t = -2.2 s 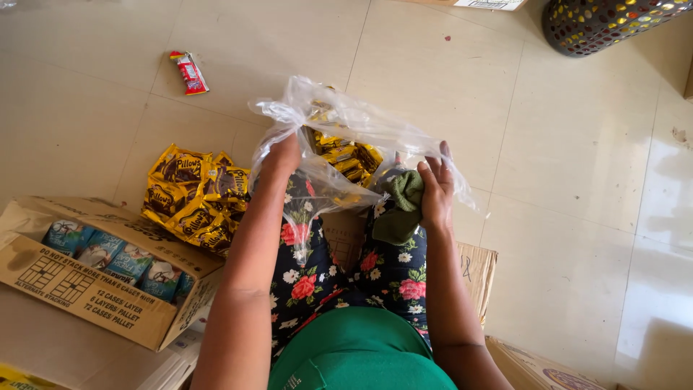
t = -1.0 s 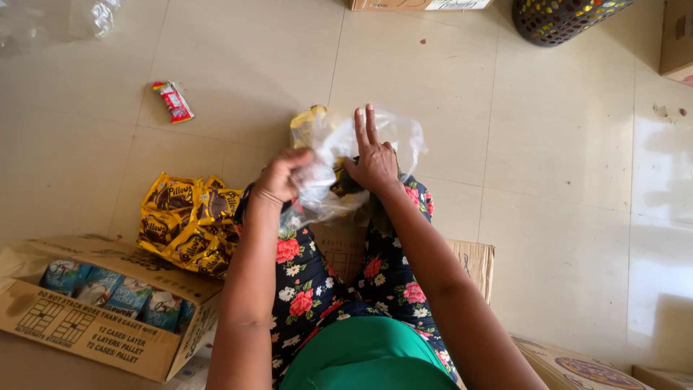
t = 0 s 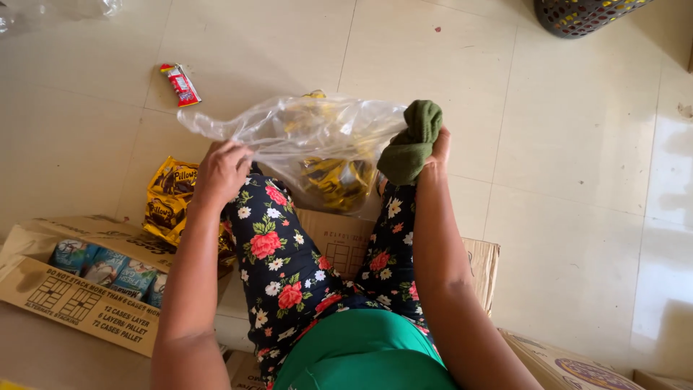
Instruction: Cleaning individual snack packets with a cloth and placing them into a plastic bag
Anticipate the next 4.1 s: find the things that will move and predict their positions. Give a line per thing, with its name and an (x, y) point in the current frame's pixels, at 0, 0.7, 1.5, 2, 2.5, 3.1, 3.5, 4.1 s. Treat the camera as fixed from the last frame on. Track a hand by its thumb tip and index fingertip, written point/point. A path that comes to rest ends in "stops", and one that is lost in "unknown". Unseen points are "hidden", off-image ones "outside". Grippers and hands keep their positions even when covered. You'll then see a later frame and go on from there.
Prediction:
clear plastic bag of snack packets: (323, 149) (349, 154) (325, 153) (330, 177) stops
green cloth: (412, 141) (374, 197) (385, 198) (400, 214) (386, 242) (398, 253) (390, 253) (389, 251)
yellow Pillows snack packet: hidden hidden (331, 162) (336, 168) (361, 181) (368, 202) (358, 199) (361, 199)
left hand: (248, 159)/(251, 158) (338, 153)/(327, 166) (345, 184)/(341, 169) (332, 184)/(331, 176) (330, 204)/(317, 185) (295, 185)/(316, 183) (308, 192)/(319, 195) (336, 221)/(327, 200)
right hand: (414, 112)/(412, 114) (379, 155)/(405, 154) (399, 162)/(397, 167) (419, 167)/(415, 160) (389, 198)/(388, 192) (400, 211)/(408, 214) (384, 213)/(398, 218) (389, 208)/(404, 217)

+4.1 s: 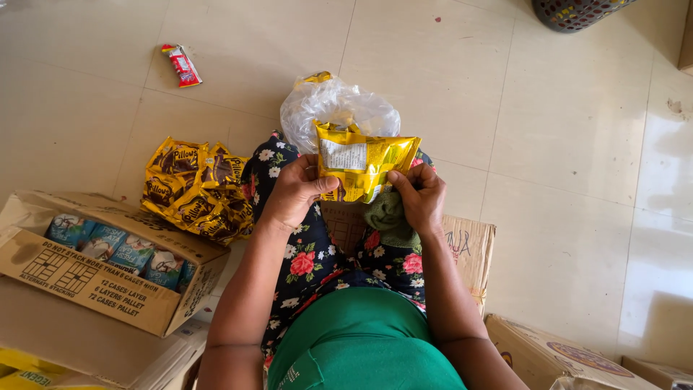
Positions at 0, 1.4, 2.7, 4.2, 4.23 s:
green cloth: (389, 217) (377, 236) (415, 141) (355, 193) (354, 193)
yellow Pillows snack packet: (363, 163) (359, 149) (343, 193) (358, 182) (358, 182)
left hand: (338, 180)/(330, 163) (307, 129)/(304, 132) (317, 167)/(360, 167) (338, 177)/(350, 145) (340, 175)/(354, 148)
right hand: (390, 174)/(404, 184) (387, 201)/(395, 210) (425, 131)/(447, 116) (339, 206)/(350, 184) (340, 206)/(353, 179)

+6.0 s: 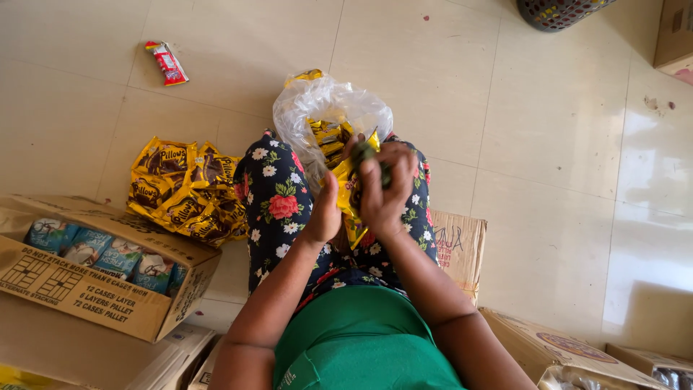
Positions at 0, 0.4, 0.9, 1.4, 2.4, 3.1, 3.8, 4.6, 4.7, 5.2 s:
green cloth: (366, 160) (390, 140) (376, 145) (362, 165) (370, 206) (383, 166) (336, 186) (328, 208) (347, 183) (339, 186)
yellow Pillows snack packet: (351, 193) (352, 186) (345, 181) (327, 161) (333, 138) (355, 183) (336, 167) (328, 166) (327, 173) (350, 169)
left hand: (351, 178)/(352, 147) (310, 165)/(344, 130) (308, 161)/(335, 125) (279, 148)/(305, 119) (288, 133)/(269, 124) (327, 167)/(345, 158) (300, 148)/(334, 150) (295, 154)/(322, 150) (298, 152)/(328, 151) (337, 153)/(366, 160)
right hand: (366, 161)/(368, 158) (395, 137)/(397, 138) (373, 143)/(380, 142) (353, 166)/(364, 160) (373, 163)/(374, 166) (428, 147)/(459, 126) (308, 211)/(335, 204) (303, 227)/(312, 198) (326, 191)/(342, 169) (324, 194)/(337, 169)

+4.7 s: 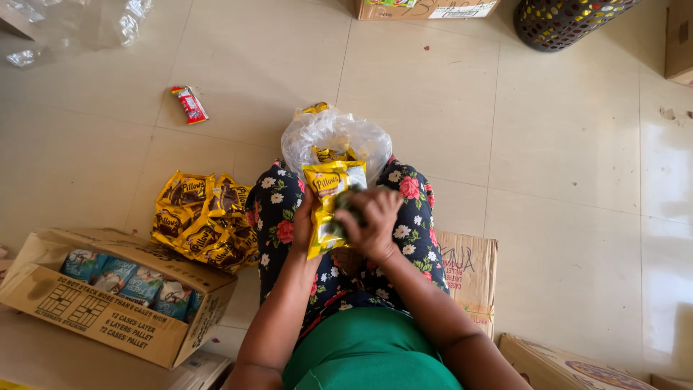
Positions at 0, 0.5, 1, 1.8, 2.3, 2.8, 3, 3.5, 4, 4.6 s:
green cloth: (349, 209) (339, 211) (319, 258) (359, 255) (383, 239) (379, 226) (371, 224) (362, 236) (368, 173) (363, 178)
yellow Pillows snack packet: (332, 200) (352, 196) (308, 192) (332, 222) (358, 193) (333, 156) (329, 160) (323, 169) (341, 159) (334, 161)
left hand: (305, 183)/(333, 180) (339, 182)/(368, 187) (268, 177)/(300, 163) (296, 209)/(330, 179) (343, 245)/(346, 172) (333, 181)/(333, 168) (322, 183)/(316, 160) (329, 192)/(328, 171) (364, 204)/(354, 165) (348, 208)/(343, 177)
right hand: (329, 217)/(344, 196) (325, 220)/(337, 195) (306, 278)/(308, 257) (345, 230)/(334, 223) (362, 215)/(356, 198) (381, 192)/(367, 184) (380, 186)/(367, 188) (374, 199)/(365, 213) (365, 182)/(375, 167) (354, 192)/(353, 178)

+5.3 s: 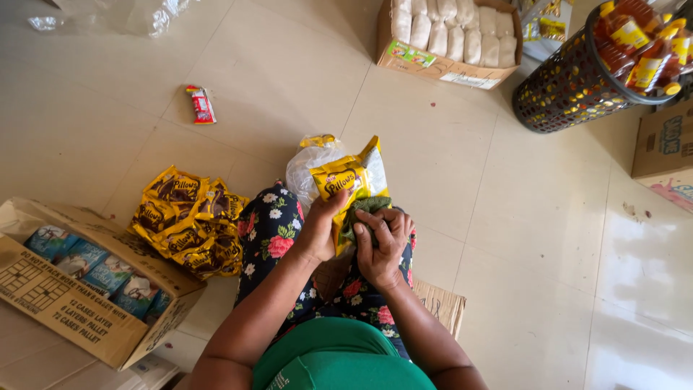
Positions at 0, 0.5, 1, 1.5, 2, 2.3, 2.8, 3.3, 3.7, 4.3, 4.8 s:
green cloth: (366, 214) (373, 251) (389, 250) (395, 248) (424, 219) (394, 198) (402, 196) (391, 202) (367, 218) (389, 189) (365, 233)
yellow Pillows snack packet: (350, 187) (345, 190) (361, 204) (365, 218) (369, 203) (373, 223) (370, 215) (366, 210) (367, 183) (327, 183) (315, 181)
left hand: (346, 192)/(348, 187) (318, 195)/(336, 178) (319, 193)/(331, 183) (343, 215)/(325, 206) (351, 219)/(343, 222) (374, 235)/(368, 239) (370, 240)/(358, 245) (362, 229)/(352, 236) (346, 206)/(335, 217) (287, 174)/(283, 182) (261, 161)/(262, 172)
right hand: (355, 225)/(356, 211) (388, 212)/(387, 207) (412, 219)/(406, 216) (415, 220)/(415, 225) (450, 199)/(446, 204) (385, 196)/(396, 193) (401, 188)/(407, 195) (400, 202)/(399, 208) (366, 238)/(371, 228) (397, 184)/(395, 191) (384, 201)/(373, 206)

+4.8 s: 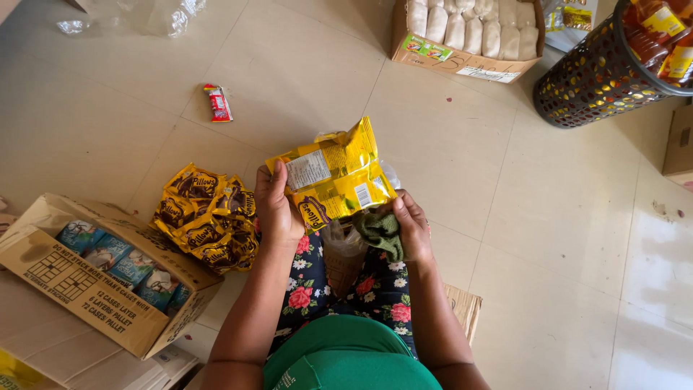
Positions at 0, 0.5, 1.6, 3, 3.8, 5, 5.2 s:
green cloth: (380, 231) (390, 225) (416, 221) (385, 190) (368, 191) (368, 188) (350, 216)
yellow Pillows snack packet: (330, 179) (346, 176) (392, 193) (351, 209) (344, 226) (345, 226) (337, 211)
left hand: (278, 160)/(278, 171) (294, 166)/(287, 174) (283, 197)/(294, 196) (336, 193)/(344, 191) (344, 190)/(360, 188) (344, 185)/(361, 191) (334, 176)/(349, 177)
right hand: (400, 199)/(389, 204) (403, 196)/(400, 203) (408, 192)/(403, 191) (402, 189)/(400, 178) (363, 189)/(370, 177) (373, 178)/(379, 175) (351, 216)/(358, 205)

